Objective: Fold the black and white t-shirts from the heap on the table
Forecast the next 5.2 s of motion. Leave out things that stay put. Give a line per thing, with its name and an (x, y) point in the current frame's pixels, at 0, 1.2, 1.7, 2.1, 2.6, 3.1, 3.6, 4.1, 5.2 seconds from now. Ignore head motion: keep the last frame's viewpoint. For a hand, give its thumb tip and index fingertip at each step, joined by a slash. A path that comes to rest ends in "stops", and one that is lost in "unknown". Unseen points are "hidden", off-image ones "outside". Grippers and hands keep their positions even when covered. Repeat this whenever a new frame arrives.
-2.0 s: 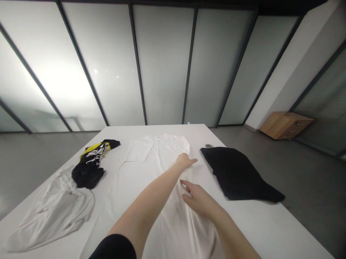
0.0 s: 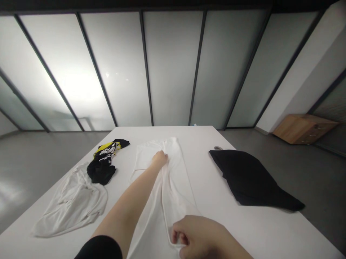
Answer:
white t-shirt: (159, 193) (154, 193) (147, 194) (147, 194) (150, 196) (148, 198) (152, 196) (169, 182) (170, 187)
left hand: (167, 156)/(165, 155) (154, 149)/(153, 143) (142, 152)/(142, 147) (140, 157)/(139, 151) (136, 170)/(135, 166) (135, 170)/(133, 165) (137, 166)/(139, 162) (151, 157)/(150, 151) (156, 206)/(150, 211)
right hand: outside/(175, 249) outside/(159, 252) outside outside outside outside (167, 167)/(171, 166) (183, 154)/(184, 153) (159, 252)/(157, 250)

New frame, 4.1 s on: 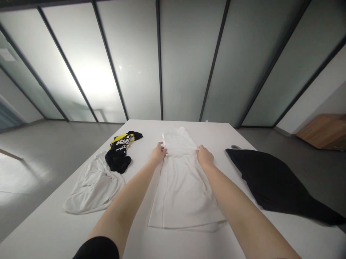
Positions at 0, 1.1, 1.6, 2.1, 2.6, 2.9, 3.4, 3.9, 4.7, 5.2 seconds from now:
white t-shirt: (182, 176) (187, 182) (185, 181) (184, 181) (182, 166) (180, 150) (180, 138) (182, 149) (184, 157) (184, 158)
left hand: (164, 150)/(164, 145) (172, 199)/(166, 202) (165, 192)/(165, 187) (160, 244)/(166, 222) (166, 205)/(171, 193) (170, 171)/(172, 165) (169, 149)/(169, 145) (164, 171)/(166, 165) (163, 184)/(165, 183) (162, 183)/(164, 187)
right hand: (198, 150)/(199, 148) (178, 242)/(177, 241) (174, 237)/(171, 234) (213, 242)/(203, 221) (192, 197)/(190, 188) (185, 172)/(186, 163) (184, 155)/(185, 148) (199, 171)/(194, 169) (215, 185)/(209, 183) (215, 187)/(206, 186)

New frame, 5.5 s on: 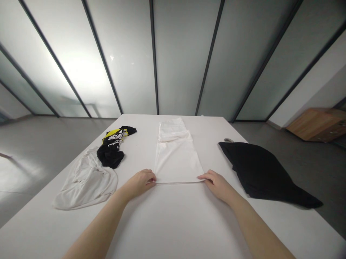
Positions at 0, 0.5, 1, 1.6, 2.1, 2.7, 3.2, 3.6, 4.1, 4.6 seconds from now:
white t-shirt: (177, 152) (177, 156) (177, 162) (178, 168) stops
left hand: (154, 183)/(155, 185) (152, 193)/(155, 192) (153, 197)/(157, 194) (157, 160)/(158, 158) (161, 155)/(158, 155) (155, 153)/(158, 152) (156, 154)/(158, 153) (156, 159)/(158, 154) (158, 221)/(159, 208) (149, 220)/(153, 215)
right hand: (206, 179)/(197, 179) (200, 184)/(208, 192) (195, 195)/(193, 194) (176, 202)/(178, 205) (155, 192)/(150, 193) (156, 193)/(152, 196) (153, 207)/(146, 209) (177, 175)/(172, 171) (205, 214)/(204, 205) (224, 211)/(210, 206)

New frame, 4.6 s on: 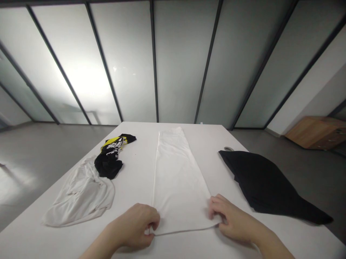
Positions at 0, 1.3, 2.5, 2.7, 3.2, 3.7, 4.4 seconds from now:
white t-shirt: (178, 180) (178, 180) (175, 186) (175, 187) (175, 188) (175, 189) (178, 197)
left hand: (147, 239)/(152, 233) (150, 238)/(157, 235) (171, 234)/(176, 201) (165, 217)/(167, 193) (176, 181)/(176, 172) (168, 174)/(165, 165) (180, 216)/(177, 196)
right hand: (228, 228)/(214, 222) (221, 228)/(213, 230) (191, 237)/(180, 207) (194, 220)/(187, 199) (181, 185)/(175, 177) (183, 173)/(187, 163) (188, 200)/(190, 186)

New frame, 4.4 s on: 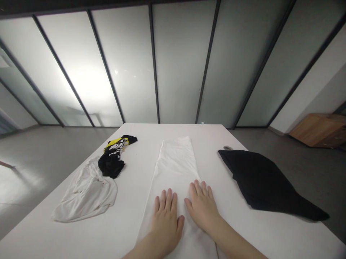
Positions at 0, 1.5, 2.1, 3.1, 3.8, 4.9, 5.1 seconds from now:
white t-shirt: (177, 194) (178, 200) (179, 198) (179, 202) (179, 199) (181, 208) (181, 209)
left hand: (179, 212)/(176, 194) (175, 190)/(172, 178) (172, 168)/(169, 160) (175, 166)/(176, 166) (175, 159)/(169, 152) (175, 168)/(177, 166) (176, 168)/(176, 162)
right hand: (187, 197)/(189, 184) (178, 184)/(180, 172) (181, 167)/(184, 159) (179, 165)/(179, 167) (177, 161)/(180, 154) (179, 167)/(178, 166) (178, 168)/(178, 162)

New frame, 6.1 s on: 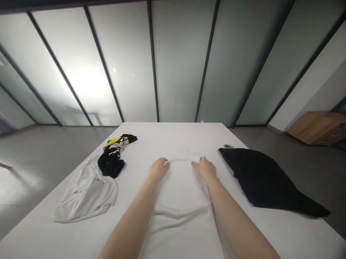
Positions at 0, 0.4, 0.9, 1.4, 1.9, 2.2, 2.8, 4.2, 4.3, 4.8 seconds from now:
white t-shirt: (181, 207) (182, 207) (182, 206) (181, 206) (182, 207) (179, 206) (180, 206) (175, 200) stops
left hand: (167, 164)/(168, 162) (166, 166)/(170, 164) (167, 160)/(167, 160) (167, 161)/(169, 158) (172, 166)/(171, 160) (166, 164)/(164, 161) (165, 159)/(168, 166) (158, 166)/(156, 168) (158, 166)/(157, 167) (157, 165)/(160, 165)
right hand: (194, 163)/(199, 161) (198, 163)/(197, 158) (196, 155)/(195, 153) (185, 163)/(181, 161) (197, 161)/(199, 156) (196, 164)/(201, 165) (196, 158)/(195, 164) (192, 170)/(194, 173) (192, 169)/(193, 171) (193, 167)/(188, 164)

